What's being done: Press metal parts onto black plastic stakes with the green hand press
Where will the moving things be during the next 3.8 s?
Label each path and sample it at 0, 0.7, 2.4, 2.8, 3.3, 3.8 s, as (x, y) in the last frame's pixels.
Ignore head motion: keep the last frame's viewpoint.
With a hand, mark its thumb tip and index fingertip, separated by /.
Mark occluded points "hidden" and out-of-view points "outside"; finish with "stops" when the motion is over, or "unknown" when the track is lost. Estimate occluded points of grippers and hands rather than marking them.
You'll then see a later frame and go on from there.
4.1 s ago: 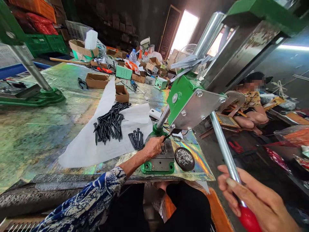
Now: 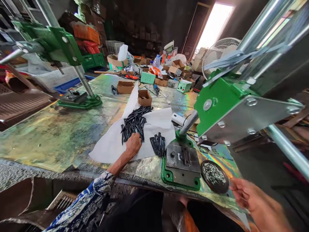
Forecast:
black plastic stake: hidden hidden (179, 172) (184, 177) (178, 172) (172, 177)
left hand: (140, 139)/(140, 138) (140, 133)/(144, 133) (170, 171)/(167, 172) (176, 177)/(171, 180) (181, 184)/(177, 180) (179, 181)/(177, 181)
right hand: (234, 184)/(230, 184) (219, 177)/(218, 180) (177, 181)/(175, 186) (183, 184)/(179, 185) (192, 185)/(193, 186) (190, 195)/(185, 189)

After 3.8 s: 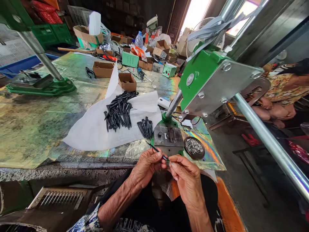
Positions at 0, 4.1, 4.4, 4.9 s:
black plastic stake: (157, 151) (177, 126) (179, 127) (175, 129)
steel press lever with red knob: (274, 147) (242, 149) (233, 146) (223, 147)
left hand: (164, 153)/(162, 154) (172, 133)/(174, 130) stops
right hand: (173, 162)/(169, 159) (221, 163)/(220, 158) (206, 154)/(205, 154) (208, 157)/(204, 153)

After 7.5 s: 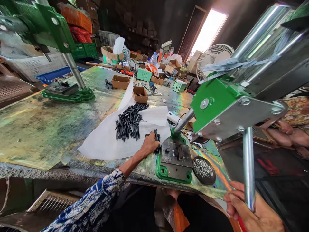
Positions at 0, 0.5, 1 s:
left hand: (157, 143)/(156, 138) (158, 143)/(156, 139) (158, 140)/(150, 134)
right hand: (228, 191)/(229, 185) (227, 191)/(230, 184) (240, 196)/(235, 190)

